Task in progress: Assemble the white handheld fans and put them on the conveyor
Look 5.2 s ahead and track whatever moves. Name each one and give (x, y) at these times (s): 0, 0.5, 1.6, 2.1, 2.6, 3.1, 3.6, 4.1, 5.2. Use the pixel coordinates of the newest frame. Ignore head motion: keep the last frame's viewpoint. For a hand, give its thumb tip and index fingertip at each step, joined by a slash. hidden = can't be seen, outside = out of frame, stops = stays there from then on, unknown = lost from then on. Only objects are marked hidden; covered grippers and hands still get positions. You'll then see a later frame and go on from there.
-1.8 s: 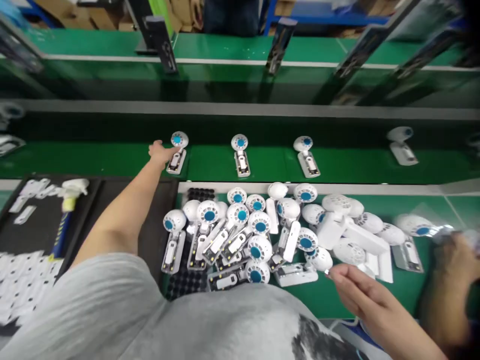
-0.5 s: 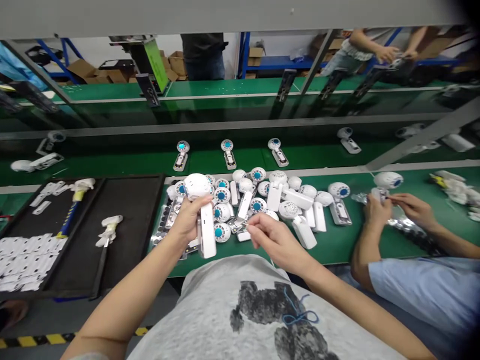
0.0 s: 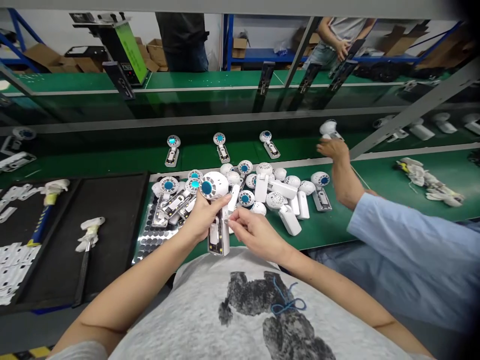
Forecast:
white handheld fan: (217, 212) (216, 225) (143, 150) (192, 139) stops
white handheld fan: hidden hidden hidden hidden hidden (182, 199) (187, 193) (201, 209) (210, 216)
left hand: (232, 196)/(222, 182) (233, 209)/(221, 200) (151, 143)/(144, 143) unknown
right hand: (231, 223)/(233, 229) (228, 233)/(231, 239) (232, 192)/(236, 205) (223, 190)/(225, 197) (252, 207)/(253, 213) (242, 211)/(241, 215) (236, 210)/(237, 214) (219, 214)/(218, 219) (217, 223)/(220, 228)

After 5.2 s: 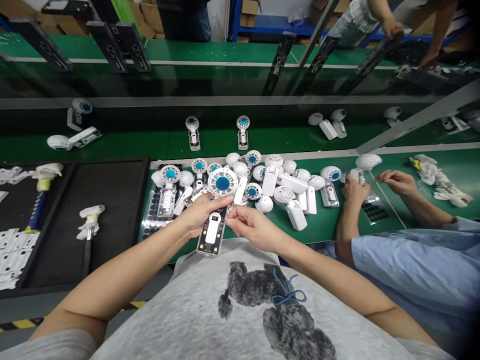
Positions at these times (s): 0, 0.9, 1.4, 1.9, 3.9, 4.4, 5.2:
white handheld fan: (217, 210) (149, 132) (242, 128) stops
white handheld fan: (74, 139) (74, 139) (96, 131) (116, 123) (153, 144) (199, 128) (199, 128)
white handheld fan: (78, 113) (78, 113) (78, 113) (78, 113) (78, 113) (78, 113) (141, 140)
left hand: (234, 200)/(234, 201) (158, 126)/(155, 127) unknown
right hand: (228, 221)/(231, 227) (239, 186)/(244, 198) unknown

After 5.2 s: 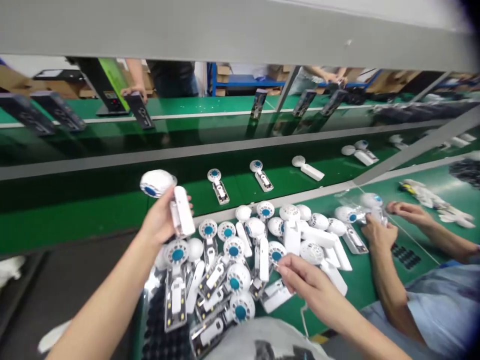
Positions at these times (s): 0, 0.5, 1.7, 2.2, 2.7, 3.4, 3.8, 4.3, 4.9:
white handheld fan: (158, 225) (334, 344) outside (176, 252) (150, 196) (181, 216) stops
white handheld fan: (176, 282) (176, 282) (176, 282) (176, 282) (176, 282) (175, 271) (184, 280) (238, 330) (269, 341)
right hand: (279, 265)/(282, 280) (308, 314)/(311, 326) (305, 332)/(316, 350) (297, 308)/(306, 322) (280, 280)/(288, 295) (302, 304)/(306, 315) (310, 342)/(315, 352) (302, 356)/outside (303, 357)/outside

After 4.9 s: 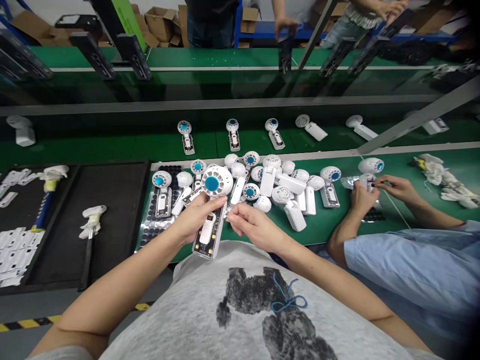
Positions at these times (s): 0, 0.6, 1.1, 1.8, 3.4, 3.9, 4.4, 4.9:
white handheld fan: (212, 209) (215, 209) (214, 211) (219, 214) (177, 138) stops
white handheld fan: (161, 192) (161, 192) (161, 192) (161, 192) (162, 192) (173, 187) (220, 207) (215, 217)
left hand: (227, 198)/(228, 191) (228, 197)/(229, 193) (228, 197)/(229, 191) (233, 201)/(232, 195) (168, 185)/(157, 181) (185, 174)/(181, 169) (238, 193)/(233, 184) (235, 203)/(231, 195)
right hand: (230, 216)/(235, 226) (231, 218)/(235, 227) (230, 220)/(235, 228) (231, 224)/(237, 231) (236, 186)/(239, 198) (237, 206)/(239, 215) (235, 220)/(238, 226) (230, 229)/(234, 234)

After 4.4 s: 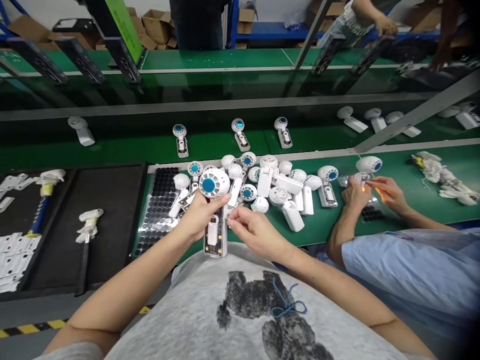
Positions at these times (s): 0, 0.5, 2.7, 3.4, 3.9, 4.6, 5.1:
white handheld fan: (215, 209) (210, 219) (190, 134) stops
white handheld fan: (81, 131) (81, 131) (127, 122) (216, 191) (232, 202) (212, 193) (137, 130)
left hand: (232, 194)/(228, 185) (230, 205)/(227, 196) (125, 118)/(134, 119) (225, 181)/(231, 181) (244, 197)/(242, 193) (223, 186)/(223, 190) (147, 128)/(144, 130)
right hand: (230, 222)/(233, 228) (225, 231)/(230, 236) unknown

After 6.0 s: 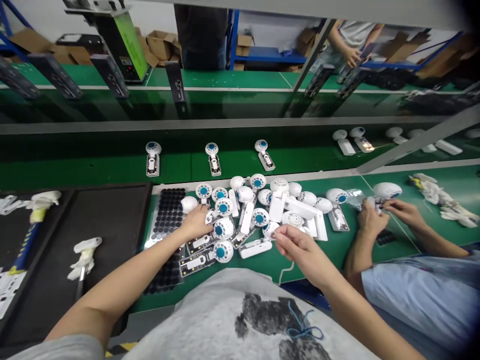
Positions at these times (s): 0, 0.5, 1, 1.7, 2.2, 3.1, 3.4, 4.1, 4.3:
white handheld fan: (212, 216) (232, 240) (247, 264) (244, 260) (239, 257) (143, 163) (154, 160) stops
white handheld fan: (189, 207) (189, 207) (189, 207) (189, 207) (189, 207) (189, 207) (189, 207) (205, 213) (259, 235)
left hand: (214, 227)/(213, 211) (240, 216)/(240, 213) (261, 244)/(256, 237) (262, 247)/(255, 233) (255, 247)/(249, 234) (155, 154)/(148, 158) unknown
right hand: (275, 232)/(278, 243) (273, 259)/(274, 270) (265, 276)/(271, 286) (262, 274)/(268, 284) (252, 271)/(255, 280) (258, 216)/(263, 233) (262, 220)/(265, 232) (272, 260)/(276, 238) (261, 263)/(277, 219)

